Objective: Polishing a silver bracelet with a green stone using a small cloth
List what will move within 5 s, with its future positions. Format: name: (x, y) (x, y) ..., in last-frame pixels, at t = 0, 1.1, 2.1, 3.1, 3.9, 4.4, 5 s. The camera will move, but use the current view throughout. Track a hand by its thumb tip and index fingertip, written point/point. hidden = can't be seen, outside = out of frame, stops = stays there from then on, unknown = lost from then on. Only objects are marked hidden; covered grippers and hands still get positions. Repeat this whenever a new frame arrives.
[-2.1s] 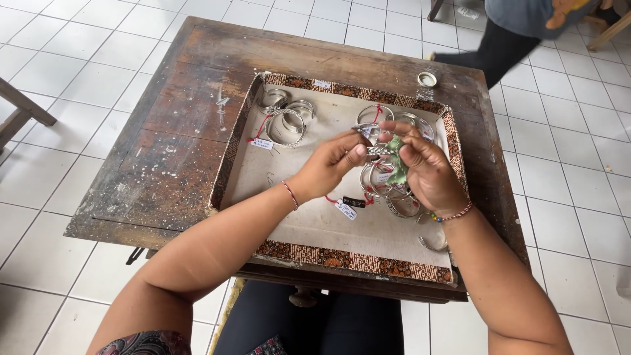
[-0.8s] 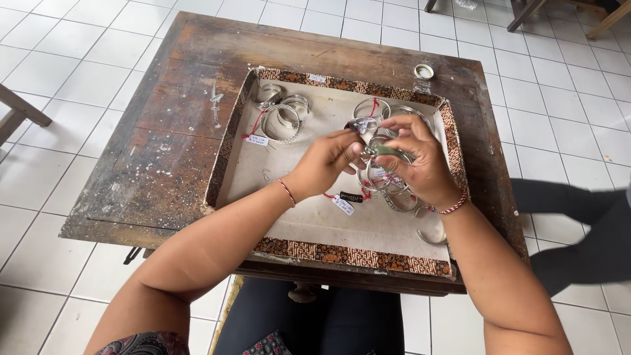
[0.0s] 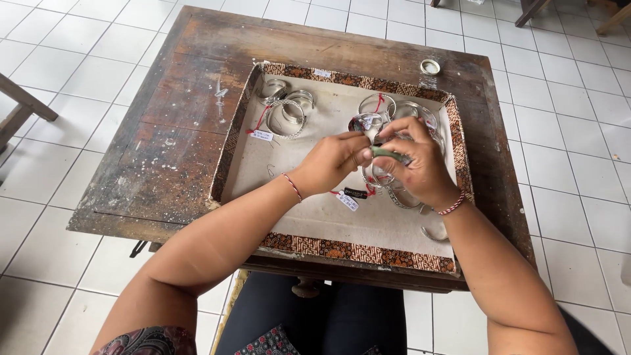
patterned silver cuff bracelet: (373, 151) (370, 152) (366, 140) (368, 142) (378, 151) (373, 136) (372, 132)
small green polishing cloth: (388, 154) (385, 155) (374, 152) (376, 148) (394, 145) (395, 140) (390, 146)
left hand: (369, 149)/(367, 157) (369, 142)/(366, 157) (359, 132)/(358, 152) (366, 139)/(361, 154) (379, 176)/(379, 165) (372, 152)/(374, 160) (350, 123)/(353, 147)
right hand: (374, 159)/(382, 160) (375, 163)/(377, 152) (379, 149)/(384, 143) (376, 154)/(381, 142) (403, 130)/(398, 142) (398, 131)/(394, 147) (392, 137)/(393, 142)

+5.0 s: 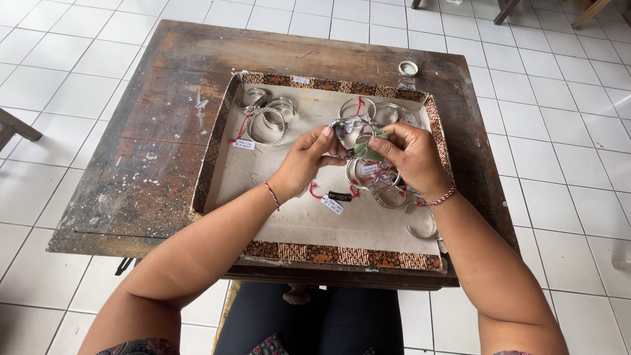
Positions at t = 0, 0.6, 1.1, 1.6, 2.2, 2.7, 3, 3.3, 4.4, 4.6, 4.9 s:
patterned silver cuff bracelet: (352, 135) (351, 151) (354, 147) (367, 163) (361, 146) (352, 148) (340, 142) (338, 140) (350, 148) stops
small green polishing cloth: (371, 148) (368, 149) (371, 154) (372, 155) (370, 153) (370, 165) (355, 173) (351, 170) (374, 148) stops
left hand: (329, 127)/(335, 151) (339, 135)/(339, 161) (355, 152)/(349, 172) (364, 176)/(357, 171) (357, 166)/(352, 163) (345, 152)/(342, 153) (347, 141)/(348, 131) (346, 142)/(346, 121) (368, 178)/(364, 122) (369, 180)/(367, 120) (366, 174)/(360, 116)
right hand: (372, 140)/(374, 144) (370, 139)/(373, 134) (371, 137)/(374, 141) (375, 135)/(379, 150) (380, 140)/(375, 129) (369, 152)/(365, 153) (352, 165)/(354, 167) (351, 160)/(350, 165) (372, 140)/(375, 127) (369, 142)/(375, 124) (371, 138)/(369, 124)

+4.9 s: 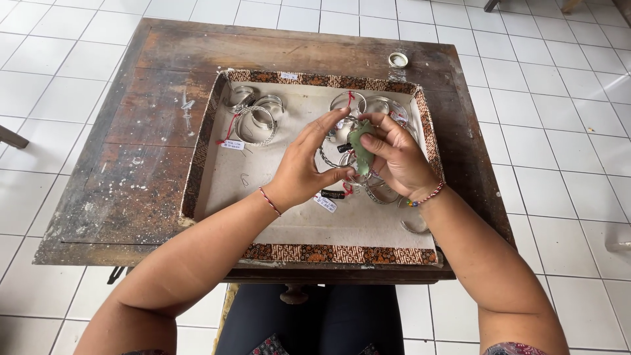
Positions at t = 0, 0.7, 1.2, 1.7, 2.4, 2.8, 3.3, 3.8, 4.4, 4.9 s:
patterned silver cuff bracelet: (338, 144) (343, 151) (342, 160) (344, 160) (346, 149) (336, 143) (334, 140) (335, 143) (331, 136) (327, 139)
small green polishing cloth: (362, 146) (363, 143) (359, 139) (356, 144) (347, 163) (364, 140) (346, 167) (350, 160) (351, 158) (355, 153)
left hand: (356, 170)/(346, 111) (359, 182)/(354, 118) (358, 185)/(353, 122) (360, 189)/(352, 124) (359, 185)/(355, 124) (351, 167)/(332, 108) (350, 168)/(339, 113) (344, 166)/(343, 115) (343, 153)/(333, 109) (330, 135)/(326, 132)
right hand: (359, 133)/(357, 118) (371, 130)/(362, 138) (367, 134)/(361, 144) (357, 138)/(353, 146) (350, 151)/(353, 153) (363, 138)/(361, 143) (341, 160)/(341, 162) (346, 150)/(347, 155) (349, 152)/(348, 149) (355, 144)/(353, 141)

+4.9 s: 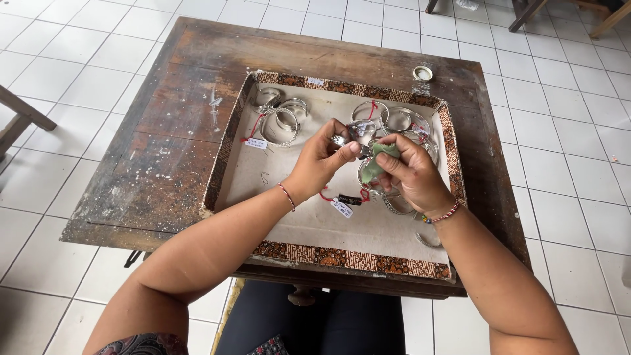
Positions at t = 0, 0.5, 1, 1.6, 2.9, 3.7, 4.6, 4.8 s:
patterned silver cuff bracelet: (351, 146) (361, 152) (363, 155) (357, 146) (361, 150) (366, 154) stops
small green polishing cloth: (378, 162) (383, 154) (382, 147) (379, 139) (372, 172) (374, 182) (371, 182) (379, 176)
left hand: (354, 142)/(350, 140) (345, 133)/(346, 153) (346, 137)/(349, 153) (341, 130)/(342, 146) (356, 143)/(353, 165) (364, 153)/(360, 172) (363, 153)/(359, 171) (353, 148)/(349, 168)
right hand: (378, 154)/(376, 150) (384, 146)/(378, 149) (401, 140)/(381, 127) (416, 133)/(389, 134) (372, 159)/(371, 167) (373, 158)/(375, 176) (373, 159)/(373, 176) (381, 154)/(378, 172)

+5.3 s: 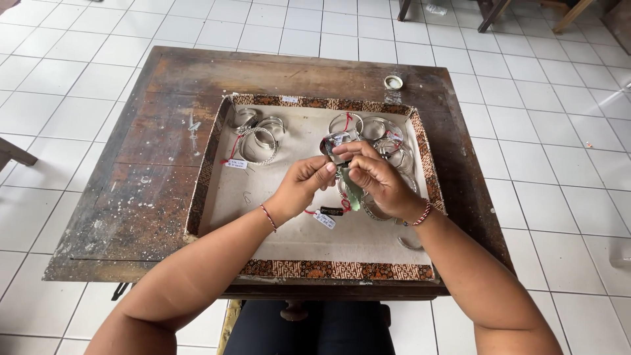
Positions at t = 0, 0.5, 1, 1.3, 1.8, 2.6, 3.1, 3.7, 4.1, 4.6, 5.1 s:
small green polishing cloth: (351, 187) (351, 187) (349, 188) (349, 189) (351, 188) (345, 187) (342, 186) (345, 173) (343, 184) (348, 176) (344, 177)
left hand: (334, 161)/(332, 181) (329, 161)/(330, 181) (331, 161)/(333, 174) (322, 156)/(330, 164) (329, 156)/(335, 166) (334, 160)/(330, 174) (338, 161)/(337, 173) (326, 148)/(324, 165) (339, 162)/(333, 175) (335, 151)/(330, 174) (334, 151)/(329, 173)
right hand: (352, 171)/(356, 186) (350, 173)/(353, 186) (351, 171)/(351, 185) (350, 173)/(350, 186) (355, 171)/(355, 184) (344, 176)/(348, 184) (339, 174)/(345, 181) (343, 169)/(351, 161) (342, 177)/(347, 177) (347, 165)/(353, 166) (344, 169)/(350, 167)

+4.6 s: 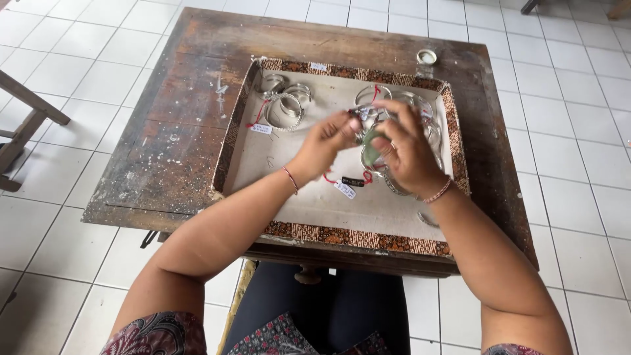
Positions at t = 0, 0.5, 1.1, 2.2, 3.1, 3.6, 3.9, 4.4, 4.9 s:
left hand: (363, 119)/(355, 142) (361, 120)/(353, 142) (353, 116)/(344, 138) (360, 126)/(359, 134) (354, 119)/(359, 128) (360, 125)/(366, 133) (344, 113)/(358, 122) (351, 118)/(353, 134) (348, 115)/(363, 125)
right hand: (373, 134)/(378, 137) (369, 138)/(375, 138) (375, 136)/(380, 136) (366, 147)/(369, 152) (368, 141)/(372, 141) (360, 142)/(371, 139) (370, 133)/(377, 128) (371, 135)/(377, 128) (375, 134)/(379, 132)

